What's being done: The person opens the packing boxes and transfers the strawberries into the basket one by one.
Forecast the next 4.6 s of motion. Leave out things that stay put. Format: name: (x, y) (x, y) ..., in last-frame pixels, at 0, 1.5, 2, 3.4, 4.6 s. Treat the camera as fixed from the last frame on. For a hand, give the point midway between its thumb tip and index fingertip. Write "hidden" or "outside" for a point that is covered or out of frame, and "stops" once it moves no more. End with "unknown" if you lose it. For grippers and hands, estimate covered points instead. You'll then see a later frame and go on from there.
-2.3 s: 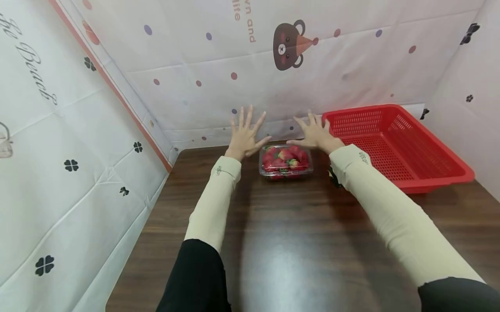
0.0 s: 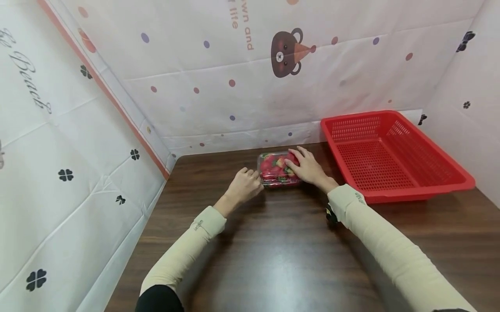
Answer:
clear plastic strawberry box: (280, 169) (282, 170) (288, 161) stops
left hand: (259, 184) (266, 180) (268, 173) (268, 157) (269, 155)
right hand: (290, 154) (313, 176) (310, 129) (298, 171) (300, 167)

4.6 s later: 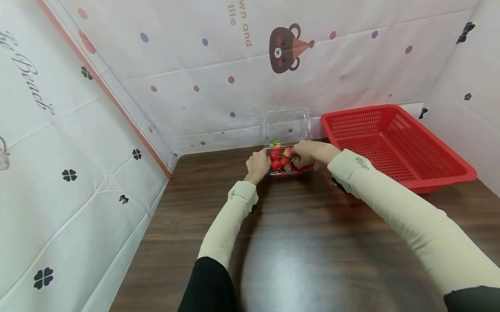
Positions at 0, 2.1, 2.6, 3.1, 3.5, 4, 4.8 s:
red strawberry: (297, 160) hidden (346, 149) (346, 146) (345, 154) stops

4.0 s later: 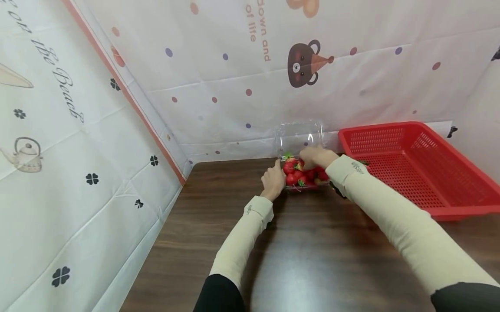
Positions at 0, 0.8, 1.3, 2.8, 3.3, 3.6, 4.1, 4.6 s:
red strawberry: (302, 165) (303, 162) (309, 141) hidden (366, 165) (368, 170) stops
right hand: (308, 167) (306, 164) (313, 146) unknown

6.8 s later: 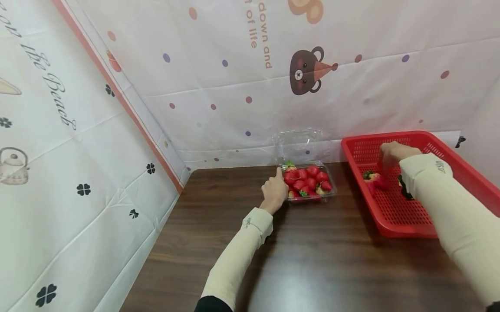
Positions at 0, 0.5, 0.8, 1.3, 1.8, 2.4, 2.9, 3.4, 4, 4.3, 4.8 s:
red strawberry: (312, 171) (312, 171) (312, 171) (312, 171) (313, 172) (310, 162) (327, 134) (358, 129) (377, 152) (379, 161) (383, 178)

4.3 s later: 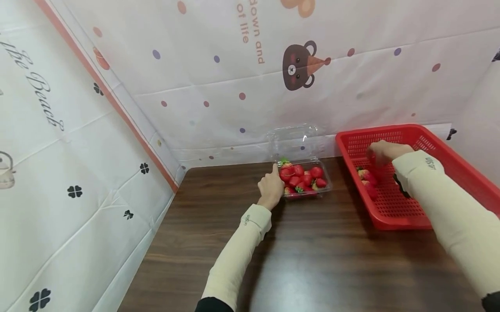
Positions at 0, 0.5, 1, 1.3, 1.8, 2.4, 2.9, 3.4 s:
red strawberry: (373, 156) (377, 172) (383, 182) stops
red strawberry: (286, 174) (286, 174) (286, 174) (286, 174) (286, 174) (285, 170) (287, 169) (302, 143)

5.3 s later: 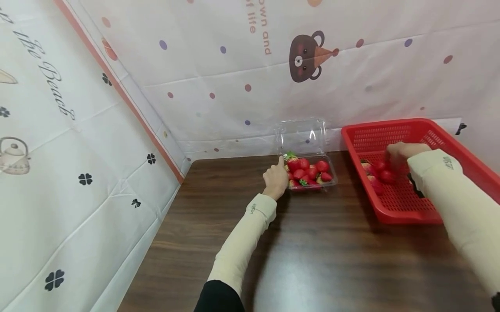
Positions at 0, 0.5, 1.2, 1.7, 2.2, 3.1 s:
red strawberry: (322, 166) (322, 166) (324, 168) (322, 169) (320, 166) (345, 118)

